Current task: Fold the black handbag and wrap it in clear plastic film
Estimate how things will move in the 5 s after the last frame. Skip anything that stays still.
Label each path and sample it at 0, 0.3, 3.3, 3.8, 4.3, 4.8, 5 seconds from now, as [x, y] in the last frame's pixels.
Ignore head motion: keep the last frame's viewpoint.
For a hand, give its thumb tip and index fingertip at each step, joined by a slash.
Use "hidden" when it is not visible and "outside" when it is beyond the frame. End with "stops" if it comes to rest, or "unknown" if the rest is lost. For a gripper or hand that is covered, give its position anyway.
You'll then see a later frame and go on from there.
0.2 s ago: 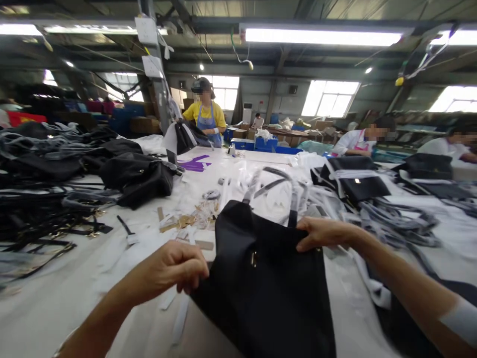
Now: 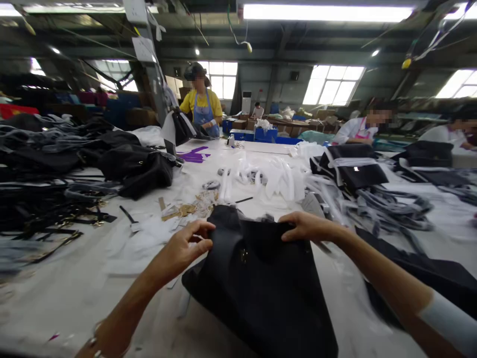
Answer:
black handbag with wrapped handles: [261, 286] [263, 294] hidden hidden [224, 289] stops
brown paper hang tag with string: hidden hidden [185, 205] [164, 199] [182, 207] [215, 232] [215, 233]
left hand: [211, 240]/[212, 233] [205, 260]/[203, 253] [181, 189]/[180, 192] [167, 182]/[166, 186] [186, 169]/[183, 174] [219, 169]/[217, 178] [220, 171]/[218, 179]

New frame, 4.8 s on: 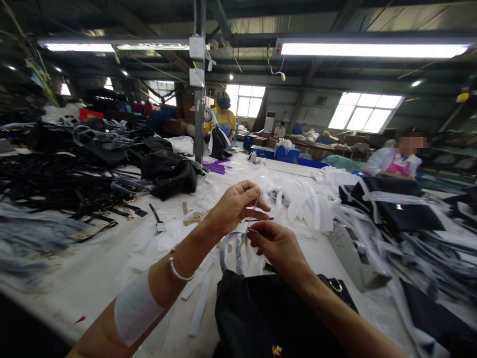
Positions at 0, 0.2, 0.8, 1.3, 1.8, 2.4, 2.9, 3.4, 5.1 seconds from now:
black handbag with wrapped handles: [282, 320] [282, 320] [282, 320] [282, 320] [271, 317] [286, 341] [285, 346] [281, 341] hidden
brown paper hang tag with string: [248, 249] [248, 251] [244, 259] [271, 287] [262, 287] [250, 287] [266, 319] [267, 322] hidden
left hand: [262, 187]/[256, 195] [262, 189]/[257, 196] [251, 195]/[246, 202] [275, 275]/[280, 260] [284, 295]/[290, 261] [267, 260]/[272, 275] [233, 257]/[232, 271] [244, 270]/[252, 262] [253, 275]/[251, 255]
right hand: [247, 231]/[248, 232] [248, 237]/[248, 230] [248, 237]/[249, 241] [263, 246]/[266, 255] [271, 261]/[276, 269] [317, 253]/[321, 266] [253, 266]/[248, 259] [247, 268]/[250, 273] unknown

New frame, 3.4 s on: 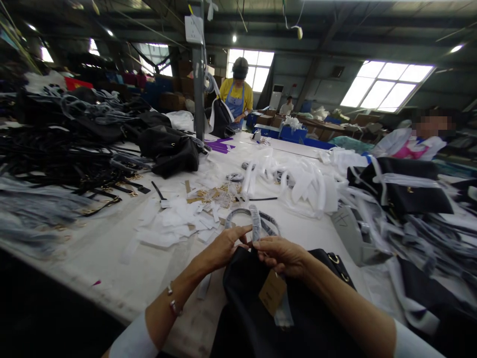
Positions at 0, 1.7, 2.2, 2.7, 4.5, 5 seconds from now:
black handbag with wrapped handles: [287, 310] hidden hidden [256, 279] [309, 318] [310, 344]
brown paper hang tag with string: [272, 292] hidden hidden [254, 235] hidden hidden
left hand: [249, 246]/[257, 238] [261, 253]/[258, 232] unknown

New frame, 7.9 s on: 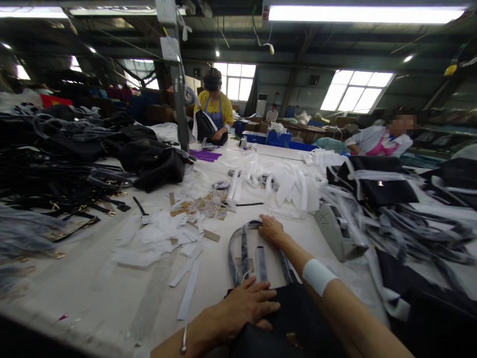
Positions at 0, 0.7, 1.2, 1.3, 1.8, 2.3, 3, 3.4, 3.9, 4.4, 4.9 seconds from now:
black handbag with wrapped handles: [287, 326] [294, 317] [282, 320] [272, 329] [277, 323] [289, 318] [324, 357] [342, 333] [270, 301] [318, 350] [326, 345]
left hand: [274, 336]/[283, 308] [254, 249]/[249, 238] [264, 274]/[286, 305] [260, 296]/[272, 323] [238, 307]/[244, 310] [278, 257]/[271, 270] [219, 333]/[239, 299] [228, 332]/[239, 289] [218, 254]/[219, 233] [282, 212]/[279, 219] [324, 253]/[331, 230]
right hand: [262, 226]/[260, 218] [279, 214]/[267, 209] [302, 274]/[277, 252] [295, 303]/[272, 290] [254, 305]/[254, 321] [279, 257]/[279, 258] [385, 203]/[392, 211] [456, 81]/[458, 115] [467, 82]/outside [441, 95]/[440, 135] unknown

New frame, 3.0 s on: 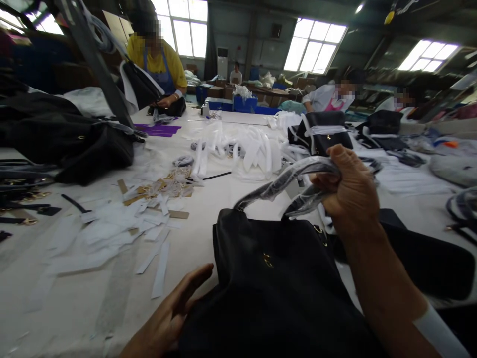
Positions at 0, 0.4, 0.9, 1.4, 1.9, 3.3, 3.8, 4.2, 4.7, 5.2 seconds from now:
black handbag with wrapped handles: [276, 290] [285, 274] [208, 277] [251, 315] [269, 293] [254, 264] [248, 270] [248, 289] [252, 284] [250, 288]
left hand: [181, 307]/[208, 266] [196, 299]/[209, 257] [159, 239]/[160, 214] [238, 177]/[237, 184] [277, 207]/[285, 184] [252, 251]/[261, 251] [247, 208]/[252, 221] unknown
right hand: [328, 148]/[333, 155] outside unknown

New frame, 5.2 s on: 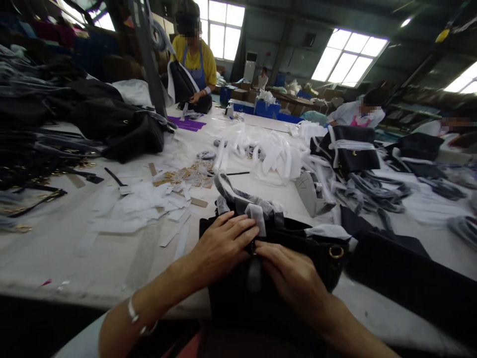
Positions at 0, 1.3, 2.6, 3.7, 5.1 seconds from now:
black handbag with wrapped handles: [268, 273] [273, 256] [281, 236] [250, 251] [267, 263]
left hand: [249, 252]/[263, 232] [243, 228]/[244, 227] [206, 220]/[208, 213] [235, 224]/[241, 200] [260, 259]/[274, 242]
right hand: [268, 258]/[254, 251] [261, 254]/[251, 249] [269, 235]/[262, 234] [295, 210]/[296, 190] [288, 205]/[289, 214]

